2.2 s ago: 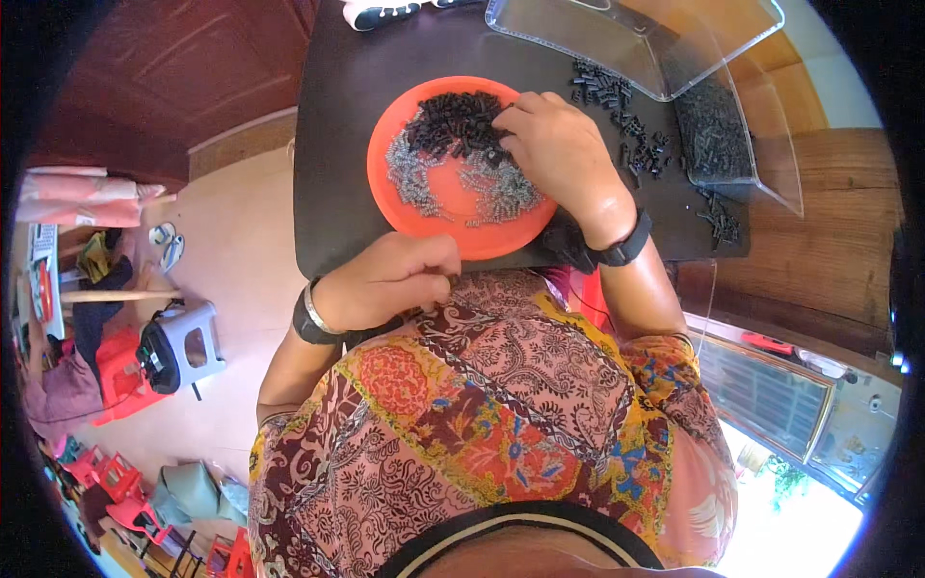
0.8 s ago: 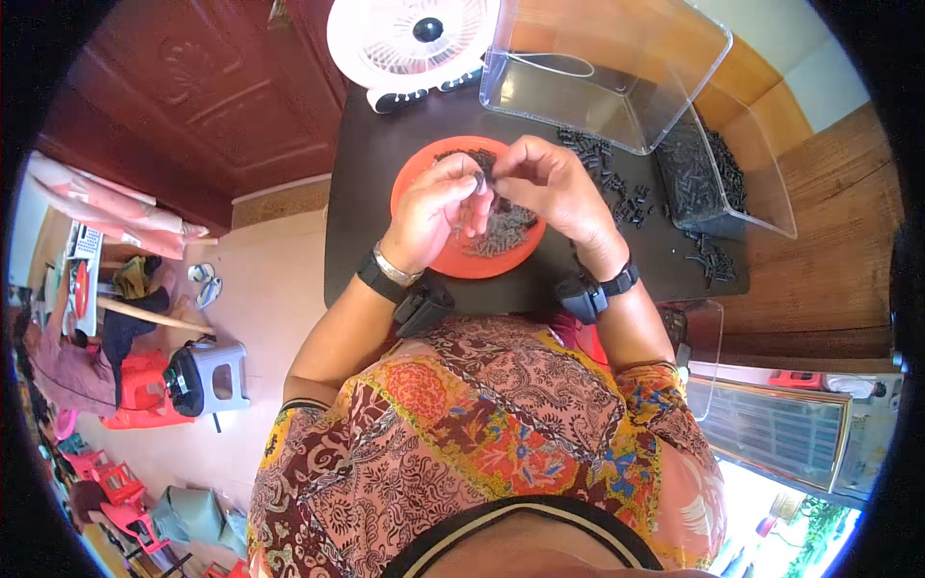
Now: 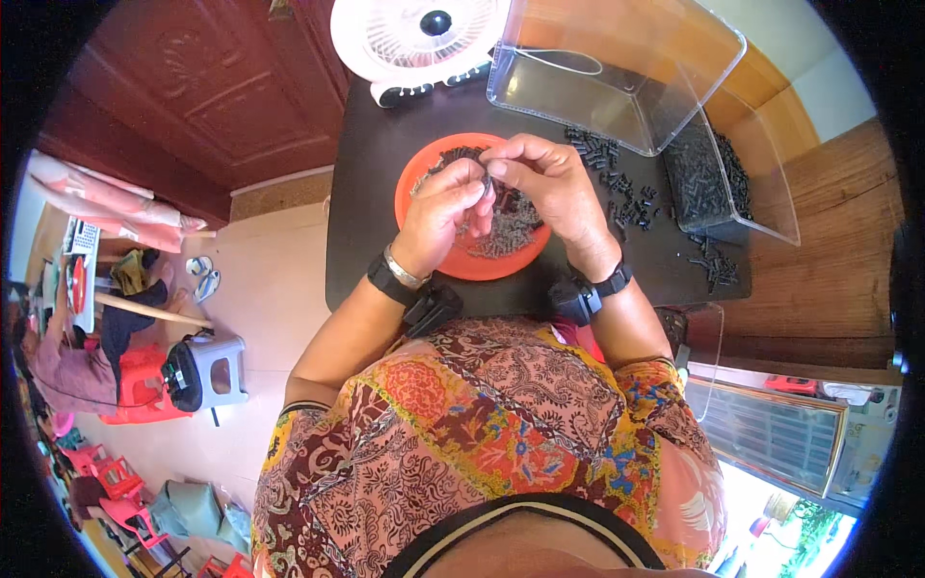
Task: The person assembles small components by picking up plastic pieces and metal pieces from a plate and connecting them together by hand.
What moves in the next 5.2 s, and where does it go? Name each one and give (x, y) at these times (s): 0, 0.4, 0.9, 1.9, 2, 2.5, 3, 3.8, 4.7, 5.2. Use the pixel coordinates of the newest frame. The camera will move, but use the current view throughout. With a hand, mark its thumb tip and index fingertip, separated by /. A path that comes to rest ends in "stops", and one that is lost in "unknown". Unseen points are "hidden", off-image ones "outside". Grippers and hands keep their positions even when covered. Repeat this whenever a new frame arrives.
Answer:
left hand: (478, 180)/(483, 196) (473, 180)/(478, 195) (475, 185)/(482, 198) (458, 184)/(465, 192) (462, 184)/(468, 187) (467, 186)/(467, 196) (460, 183)/(472, 197) (462, 186)/(470, 198) (458, 183)/(470, 201) (458, 177)/(462, 192)
right hand: (493, 164)/(484, 163) (494, 166)/(485, 161) (487, 170)/(477, 166) (467, 203)/(476, 167) (468, 206)/(480, 167) (472, 205)/(480, 171) (470, 209)/(486, 176) (466, 211)/(483, 180) (483, 194)/(479, 186) (498, 184)/(495, 169)

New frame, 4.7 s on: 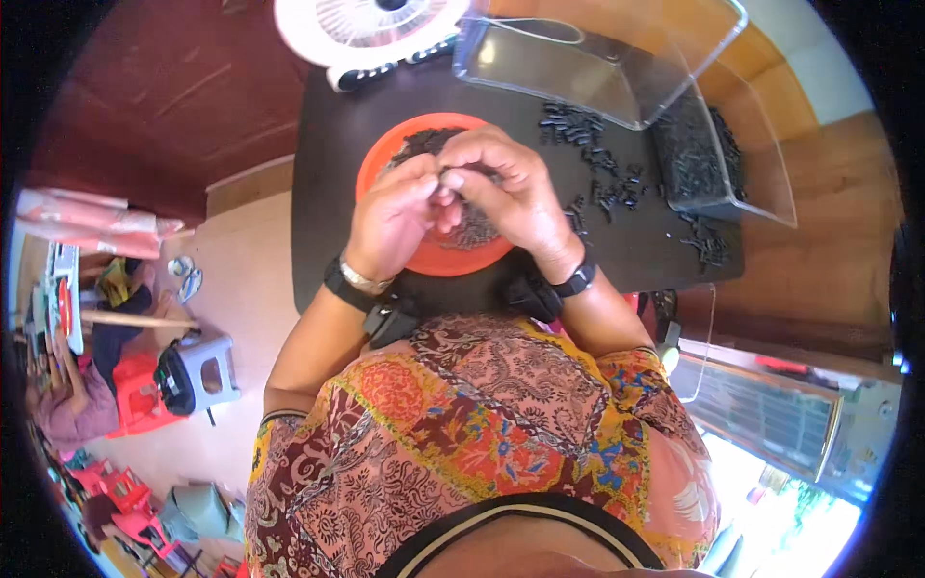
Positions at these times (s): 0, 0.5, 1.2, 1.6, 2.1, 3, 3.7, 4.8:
small black plastic housing: (441, 176) (457, 164) hidden hidden hidden hidden hidden hidden
left hand: (425, 171)/(439, 189) (425, 164)/(431, 180) (418, 154)/(422, 172) (417, 155)/(421, 173) (337, 244)/(355, 212) (294, 394)/(310, 318) (245, 496)/(224, 398) (78, 387)/(35, 228)
right hand: (452, 181)/(447, 173) (468, 170)/(464, 155) (729, 112)/(743, 101) (588, 192)/(581, 181) (579, 178)/(578, 170) (558, 187)/(558, 175) (544, 178)/(539, 165) (584, 211)/(585, 202)

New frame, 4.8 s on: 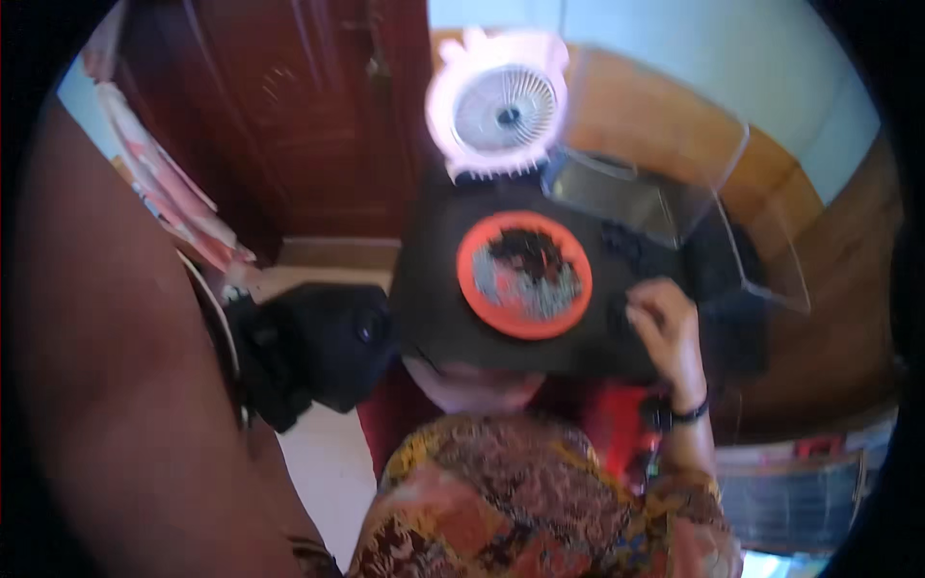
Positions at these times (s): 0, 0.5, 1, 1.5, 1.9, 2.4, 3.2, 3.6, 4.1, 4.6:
small black plastic housing: hidden (588, 283) (576, 265) (532, 256) (469, 284) (488, 286) (508, 291) (517, 294) (503, 302) (483, 290)
left hand: (249, 208)/(270, 97) (477, 256)/(495, 221) (573, 258)/(577, 263) (525, 250)/(528, 257) (461, 280)/(469, 288) (480, 284)/(489, 292) unknown
right hand: (636, 312)/(637, 303) (595, 286)/(588, 273) (584, 270)/(579, 253) (538, 270)/(541, 249) (524, 308)/(521, 305) (529, 282)/(527, 276) (542, 281)/(532, 282) (523, 282)/(516, 281) (543, 315)/(542, 306) (676, 319)/(676, 314)

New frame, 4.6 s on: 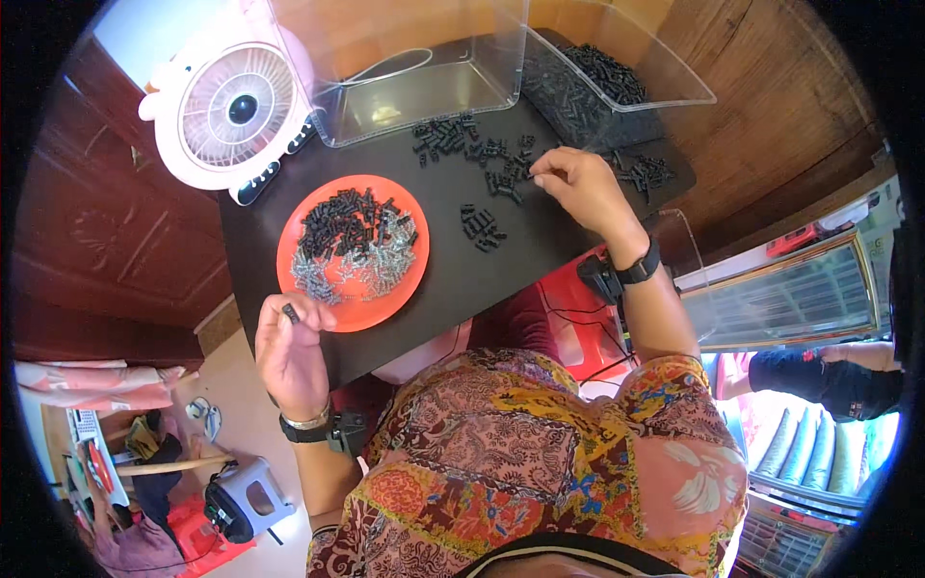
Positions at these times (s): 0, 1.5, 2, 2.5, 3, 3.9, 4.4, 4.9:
small black plastic housing: (291, 314) (332, 312) (346, 295) (341, 289) (330, 293) (326, 291) (332, 291) (337, 292)
small black plastic insert: hidden (445, 153) (353, 243) (335, 274) (339, 277) hidden hidden hidden
left hand: (280, 317)/(296, 318) (322, 313)/(341, 316) (335, 298)/(357, 300) (329, 293)/(347, 298) (315, 295)/(338, 297) (315, 298)/(336, 295) (321, 297)/(341, 294) (327, 299)/(343, 303)
right hand: (544, 178)/(541, 172) (455, 159)/(451, 151) (359, 237)/(346, 239) (339, 261)/(329, 270) (348, 280)/(346, 276) (317, 271)/(311, 280) (321, 275)/(322, 280) (338, 279)/(336, 282)

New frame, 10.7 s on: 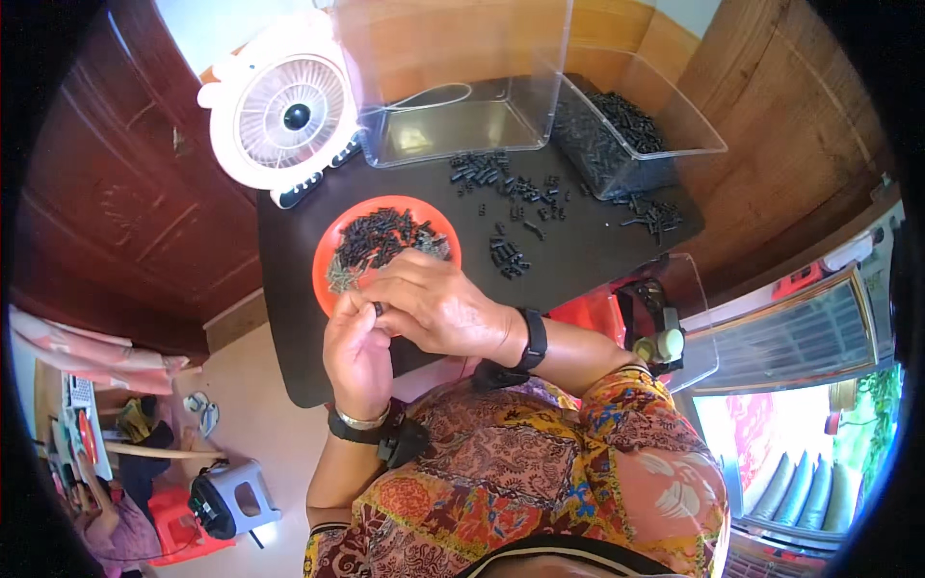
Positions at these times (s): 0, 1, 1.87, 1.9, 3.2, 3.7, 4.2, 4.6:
small black plastic housing: hidden hidden (377, 281) (374, 285) (335, 312) (358, 296) (358, 292) (353, 298)
left hand: (359, 305)/(376, 306) (320, 308)/(339, 310) (366, 286)/(386, 287) (363, 288)/(382, 291) (321, 314)/(338, 316) (348, 300)/(361, 298) (349, 297)/(365, 291) (343, 297)/(359, 288)
right hand: (381, 316)/(367, 295) (500, 199)/(490, 192) (387, 286)/(380, 281) (383, 290)/(377, 285) (388, 286)/(386, 280) (369, 272)/(361, 274) (367, 294)/(360, 294) (364, 313)/(348, 295)

